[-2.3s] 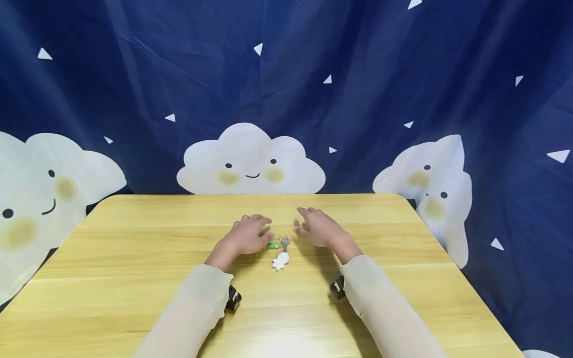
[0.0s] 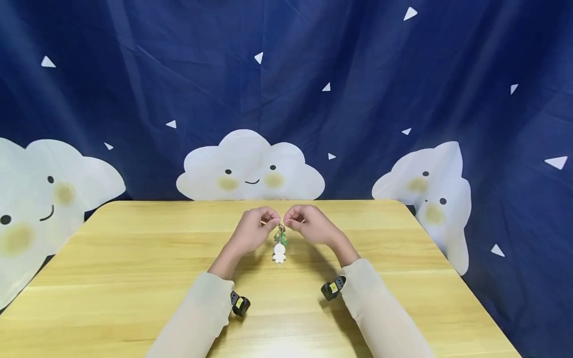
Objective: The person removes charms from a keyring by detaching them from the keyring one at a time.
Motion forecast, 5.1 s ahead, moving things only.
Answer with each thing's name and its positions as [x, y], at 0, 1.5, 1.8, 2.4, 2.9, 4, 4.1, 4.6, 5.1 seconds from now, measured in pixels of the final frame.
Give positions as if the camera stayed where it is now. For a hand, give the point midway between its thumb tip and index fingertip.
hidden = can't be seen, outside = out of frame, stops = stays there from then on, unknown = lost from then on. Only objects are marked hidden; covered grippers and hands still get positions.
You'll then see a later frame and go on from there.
keyring with green and white astronaut charms: [280, 243] [282, 216] [286, 216] [288, 217] [286, 220] [274, 219] stops
small grey star charm: [277, 239] [277, 217] [281, 218] [283, 220] [280, 222] [277, 226] [278, 224] [282, 222] [283, 220]
left hand: [277, 222] [277, 198] [281, 197] [283, 199] [279, 202] [271, 197] [270, 196] [268, 200] [269, 201]
right hand: [284, 224] [285, 205] [290, 203] [292, 204] [288, 207] [275, 214] [275, 212] [278, 209] [280, 209]

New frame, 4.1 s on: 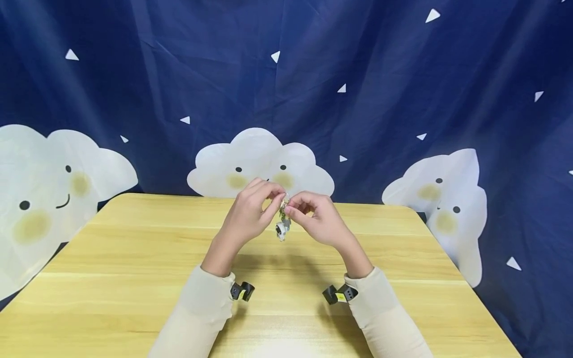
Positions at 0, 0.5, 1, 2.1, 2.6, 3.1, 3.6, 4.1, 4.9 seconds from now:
keyring with green and white astronaut charms: [283, 219] [284, 219] [284, 219] [288, 217] [291, 214] [289, 211] [290, 212] [293, 209] [288, 216]
small grey star charm: [287, 224] [291, 221] [292, 220] [299, 218] [300, 214] [300, 215] [301, 214] [303, 211] [301, 216]
right hand: [285, 212] [288, 208] [290, 208] [298, 206] [300, 201] [298, 202] [300, 202] [304, 198] [299, 203]

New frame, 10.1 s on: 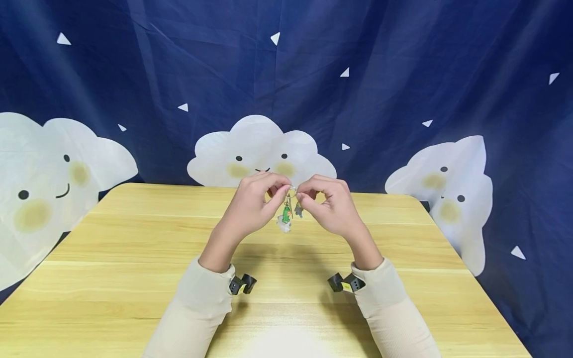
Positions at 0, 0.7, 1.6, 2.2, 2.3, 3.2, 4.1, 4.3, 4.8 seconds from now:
small grey star charm: [298, 211] [299, 213] [292, 212] [292, 213] [294, 214] [299, 224] [303, 219] stops
right hand: [297, 196] [297, 198] [294, 199] [294, 203] [295, 206] [302, 215] [306, 208] [308, 206] [303, 193]

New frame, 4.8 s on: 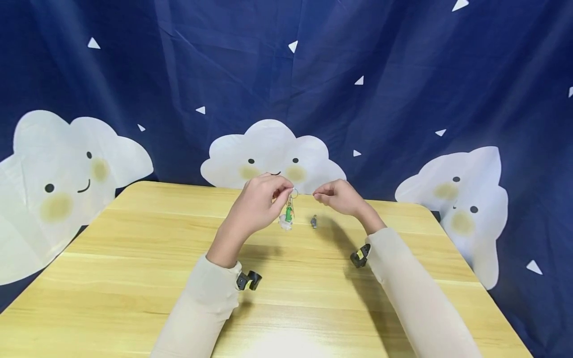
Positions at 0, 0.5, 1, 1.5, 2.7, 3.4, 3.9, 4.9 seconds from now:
keyring with green and white astronaut charms: [289, 210] [289, 210] [292, 213] [303, 212] [307, 216] [291, 213] [292, 212] [294, 207]
right hand: [313, 198] [301, 198] [299, 201] [310, 197] [311, 199] [304, 199] [292, 207] [297, 199]

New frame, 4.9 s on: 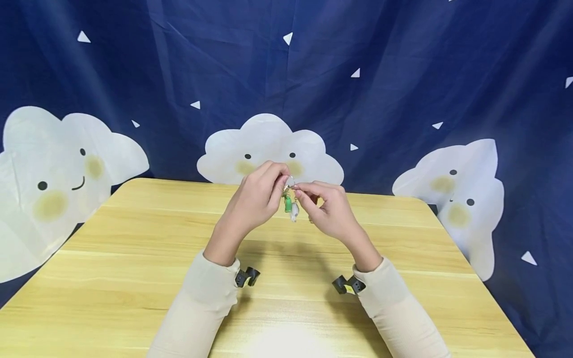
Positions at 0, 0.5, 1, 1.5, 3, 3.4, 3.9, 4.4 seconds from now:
keyring with green and white astronaut charms: [291, 202] [296, 203] [298, 204] [300, 206] [301, 209] [303, 210] [307, 208] [307, 207]
left hand: [285, 177] [289, 180] [289, 182] [287, 183] [293, 187] [297, 188] stops
right hand: [293, 193] [301, 190] [303, 191] [304, 192] [311, 194] [312, 195] [313, 191] [314, 190]

